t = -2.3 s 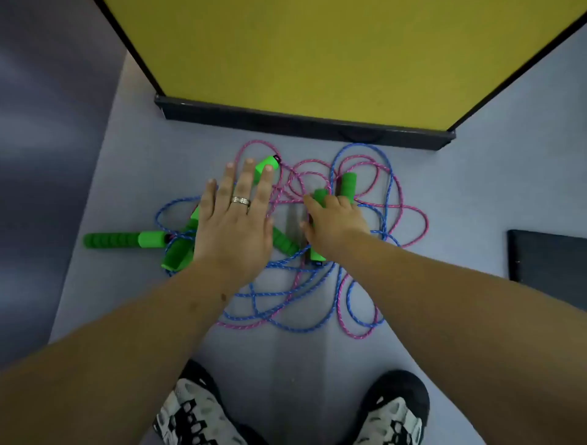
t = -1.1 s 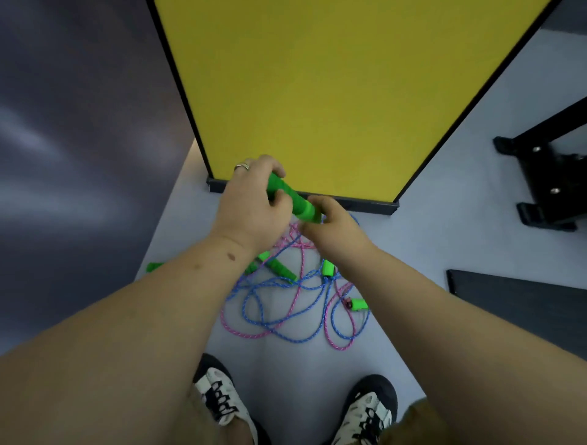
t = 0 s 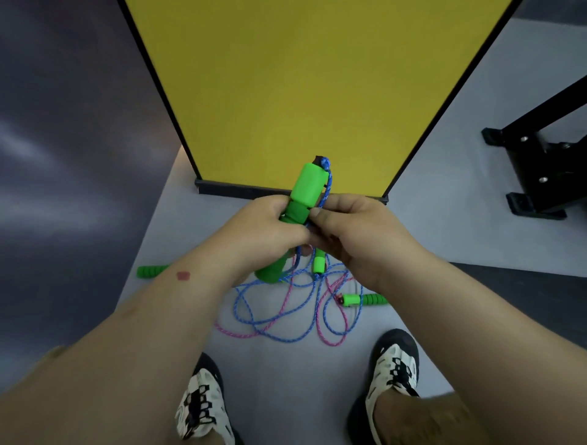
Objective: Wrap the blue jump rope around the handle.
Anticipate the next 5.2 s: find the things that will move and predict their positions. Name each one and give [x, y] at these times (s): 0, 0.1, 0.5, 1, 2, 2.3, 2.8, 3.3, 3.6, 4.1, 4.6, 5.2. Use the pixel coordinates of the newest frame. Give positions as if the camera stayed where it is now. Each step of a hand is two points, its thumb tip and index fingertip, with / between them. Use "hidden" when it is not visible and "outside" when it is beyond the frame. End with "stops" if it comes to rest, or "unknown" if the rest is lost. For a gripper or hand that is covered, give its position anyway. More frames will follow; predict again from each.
blue jump rope with green handles: [295, 218] [291, 222] [277, 230] [271, 219] stops
left hand: [314, 241]/[318, 232] [308, 245]/[314, 238] [294, 254]/[294, 241] [291, 230]/[297, 225] [292, 235]/[297, 234] [293, 239]/[293, 235] [289, 235]/[293, 232] [292, 241]/[291, 239] [292, 237]/[292, 235] [292, 236]/[290, 235] [292, 236]/[294, 238] [291, 235]/[290, 234]
right hand: [311, 214]/[301, 215] [309, 215]/[298, 215] [333, 189]/[329, 186] [304, 207]/[293, 203] [302, 204]/[297, 213] [323, 187]/[318, 190] [301, 202]/[290, 210] [330, 181]/[321, 188] [312, 192]/[305, 198] [317, 190]/[312, 190] [294, 210]/[290, 218] [328, 182]/[326, 192]

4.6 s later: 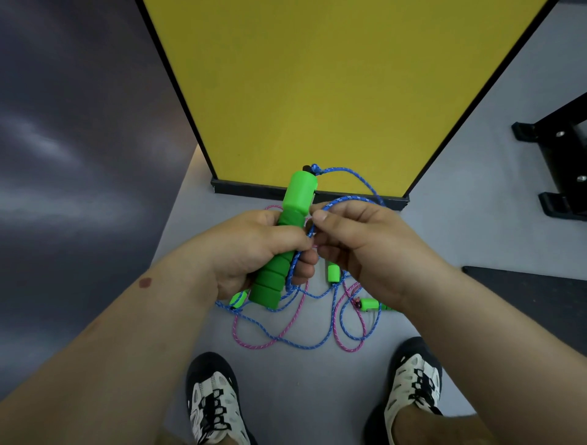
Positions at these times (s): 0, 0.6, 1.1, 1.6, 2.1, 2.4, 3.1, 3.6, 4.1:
right hand: [317, 216]/[312, 224] [353, 186]/[350, 197] [324, 209]/[322, 210] [342, 191]/[343, 203] [343, 193]/[340, 200] [340, 194]/[339, 205] [356, 186]/[352, 193] [330, 203]/[330, 206] [319, 217]/[317, 220]

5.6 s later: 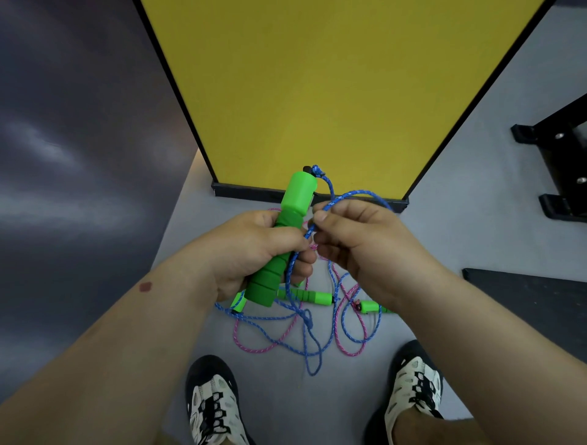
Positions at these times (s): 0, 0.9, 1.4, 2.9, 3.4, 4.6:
right hand: [316, 217]/[313, 220] [316, 215]/[313, 226] [332, 201]/[333, 208] [324, 206]/[326, 210] [354, 184]/[354, 184] [326, 206]/[327, 208]

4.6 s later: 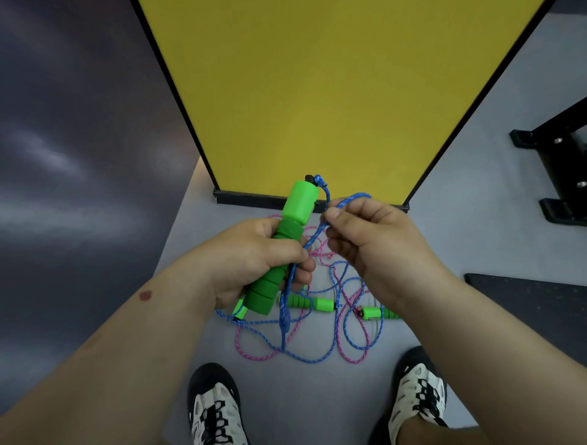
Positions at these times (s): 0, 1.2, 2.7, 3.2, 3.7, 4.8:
left hand: [307, 256]/[307, 248] [312, 264]/[317, 251] [308, 263]/[310, 249] [312, 265]/[315, 250] [311, 269]/[314, 253] [310, 262]/[315, 247]
right hand: [326, 214]/[327, 216] [311, 237]/[320, 224] [340, 206]/[346, 198] [324, 221]/[329, 213] [329, 213]/[334, 206] [318, 223]/[324, 217]

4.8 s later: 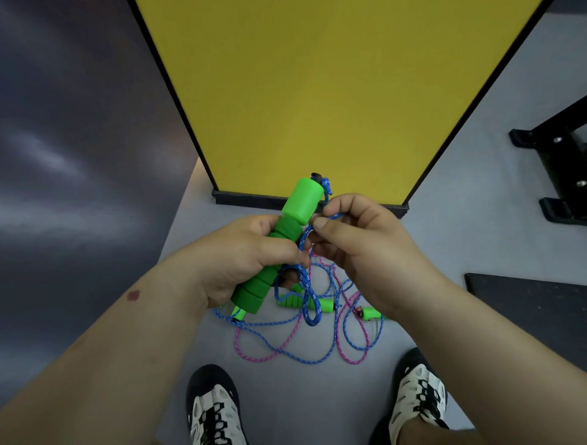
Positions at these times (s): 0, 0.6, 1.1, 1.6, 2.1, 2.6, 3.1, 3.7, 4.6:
blue jump rope with green handles: [284, 239] [283, 234] [277, 223] [277, 218] [285, 228] [285, 228] [285, 229] stops
left hand: [308, 262]/[314, 247] [311, 239]/[307, 237] [301, 220]/[297, 222] [303, 215]/[301, 216] [309, 237]/[310, 231] [307, 237]/[310, 233] [308, 238]/[312, 235] [308, 240]/[311, 237] [307, 242]/[308, 238]
right hand: [317, 223]/[323, 217] [343, 210]/[342, 201] [340, 213]/[334, 202] [314, 212]/[313, 224] [356, 183]/[347, 191] [322, 207]/[322, 207] [310, 219]/[309, 220] [318, 216]/[314, 227] [350, 188]/[341, 199]

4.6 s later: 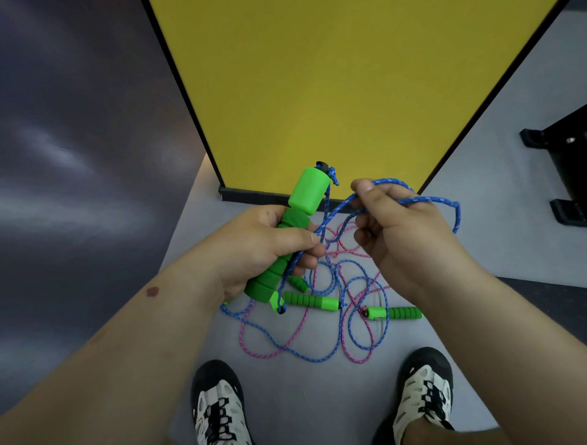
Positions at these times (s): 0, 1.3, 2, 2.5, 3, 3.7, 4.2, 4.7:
right hand: [361, 186]/[351, 197] [345, 196]/[338, 203] [354, 188]/[348, 194] [335, 204]/[328, 211] [321, 220]/[316, 226] [323, 219]/[314, 223] [327, 214]/[321, 221] [345, 195]/[341, 204]

